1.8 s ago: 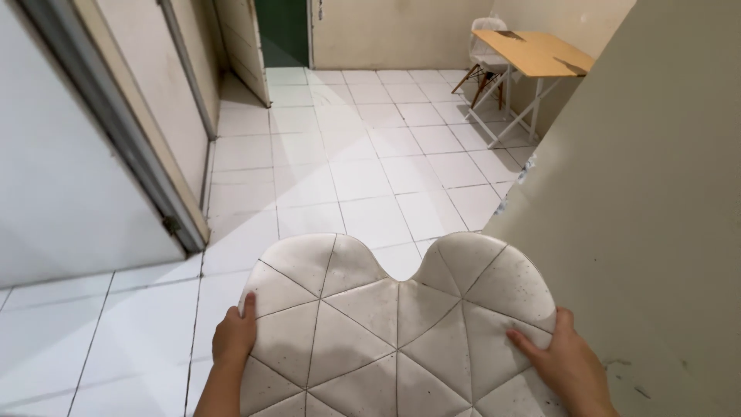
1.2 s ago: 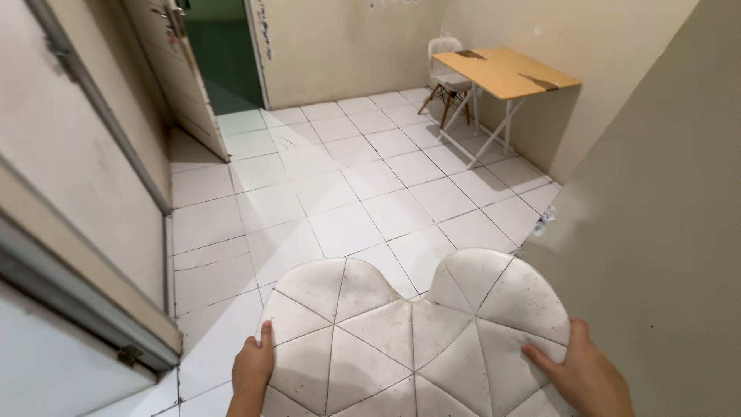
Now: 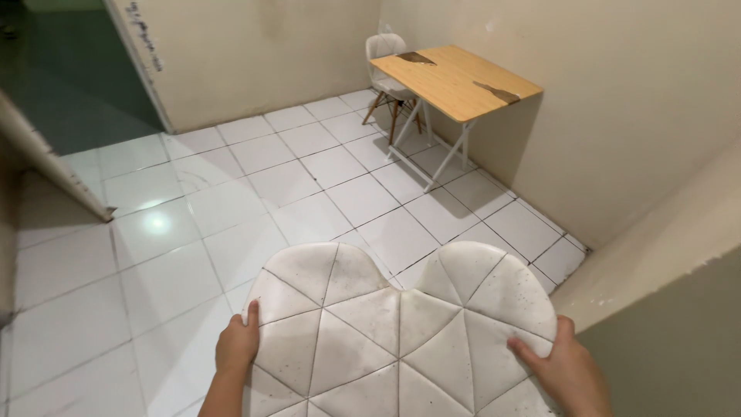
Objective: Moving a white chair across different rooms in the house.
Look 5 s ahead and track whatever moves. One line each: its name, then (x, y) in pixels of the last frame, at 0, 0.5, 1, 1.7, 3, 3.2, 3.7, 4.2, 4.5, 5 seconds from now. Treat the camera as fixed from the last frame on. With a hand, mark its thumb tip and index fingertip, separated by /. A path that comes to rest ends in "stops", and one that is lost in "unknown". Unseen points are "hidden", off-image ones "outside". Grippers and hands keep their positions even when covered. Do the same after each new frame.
white quilted chair: (398, 342) (378, 246) (400, 206) (465, 163) (524, 120) (540, 129) (553, 172) (551, 188) (547, 187) (527, 185)
left hand: (254, 301)/(245, 321) (287, 221)/(279, 239) (328, 198)/(318, 214) (394, 160)/(382, 174) (473, 143)/(458, 156) (482, 144)/(467, 157) (486, 179)/(465, 187) (487, 192)/(465, 196) (482, 194)/(461, 196) (469, 204)/(457, 203)
right hand: (512, 339)/(555, 323) (486, 283)/(536, 280) (495, 269)/(542, 274) (546, 243)/(591, 251) (592, 235)/(632, 247) (604, 241)/(643, 257) (598, 257)/(632, 275) (587, 260)/(614, 275) (585, 250)/(610, 265) (565, 233)/(584, 244)

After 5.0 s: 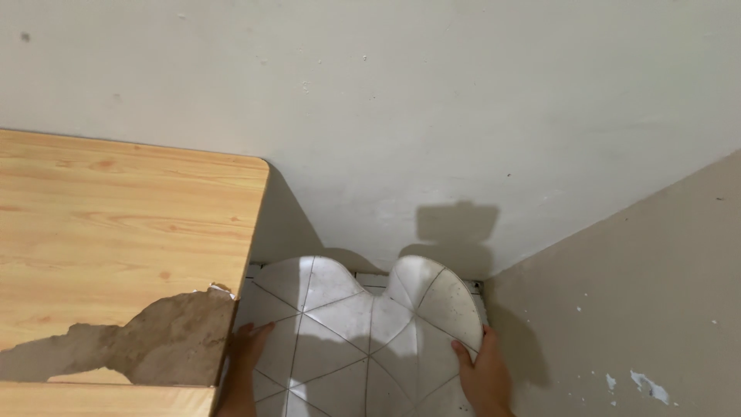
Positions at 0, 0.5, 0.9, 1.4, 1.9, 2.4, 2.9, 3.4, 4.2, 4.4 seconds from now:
white quilted chair: (365, 345) (358, 404) outside outside outside hidden hidden hidden hidden hidden
left hand: (277, 323)/(256, 320) (361, 333)/(348, 312) (417, 351)/(418, 310) outside/(538, 373) outside unknown
right hand: (456, 340)/(482, 327) (419, 344)/(447, 327) (423, 339)/(433, 308) outside/(548, 375) outside unknown

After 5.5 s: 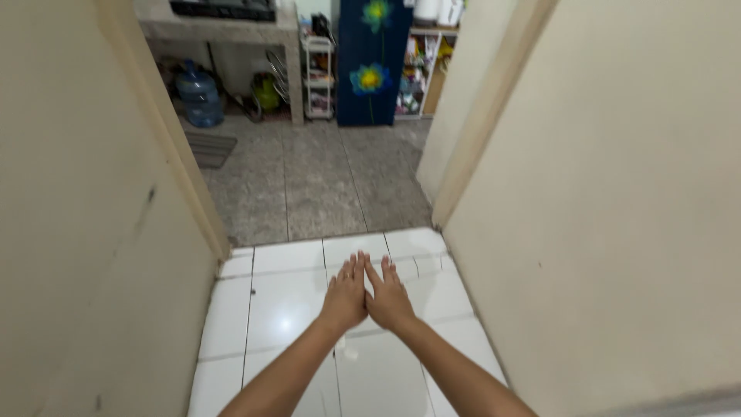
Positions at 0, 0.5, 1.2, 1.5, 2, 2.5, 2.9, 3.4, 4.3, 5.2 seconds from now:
folded white tissue: (337, 331) (337, 331) (337, 331) (337, 331) (391, 335) (387, 282) (377, 235) (312, 197) outside hidden
creased white tissue: (351, 352) (351, 352) (351, 352) (351, 352) (351, 352) (387, 312) (368, 270) (289, 195) outside hidden
left hand: (363, 296)/(360, 252) (364, 288)/(360, 250) (361, 333)/(356, 310) (369, 350)/(369, 331) (387, 355)/(384, 342) (386, 305)/(386, 299) (362, 264)/(365, 266) (286, 197)/(274, 195) outside unknown
right hand: (364, 291)/(367, 255) (369, 279)/(366, 249) (388, 326)/(384, 314) (394, 353)/(384, 328) (394, 350)/(386, 344) (384, 295)/(383, 291) (376, 246)/(375, 242) (305, 198)/(300, 184) outside unknown

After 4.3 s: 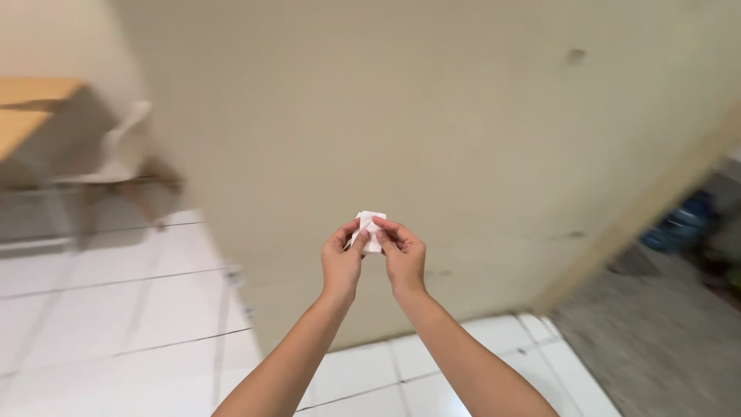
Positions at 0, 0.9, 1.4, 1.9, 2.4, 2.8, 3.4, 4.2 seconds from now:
folded white tissue: (374, 231) (45, 251) (21, 213) outside outside outside (40, 155) (85, 197)
creased white tissue: (365, 233) (28, 259) (8, 217) outside outside outside outside (14, 170)
left hand: (362, 232)/(360, 224) (21, 261)/(24, 247) (3, 223)/outside outside outside outside outside (45, 180)/(43, 176)
right hand: (379, 235)/(374, 223) (63, 244)/(50, 235) (21, 213)/(29, 204) outside outside outside (38, 152)/(39, 153) (101, 185)/(110, 183)

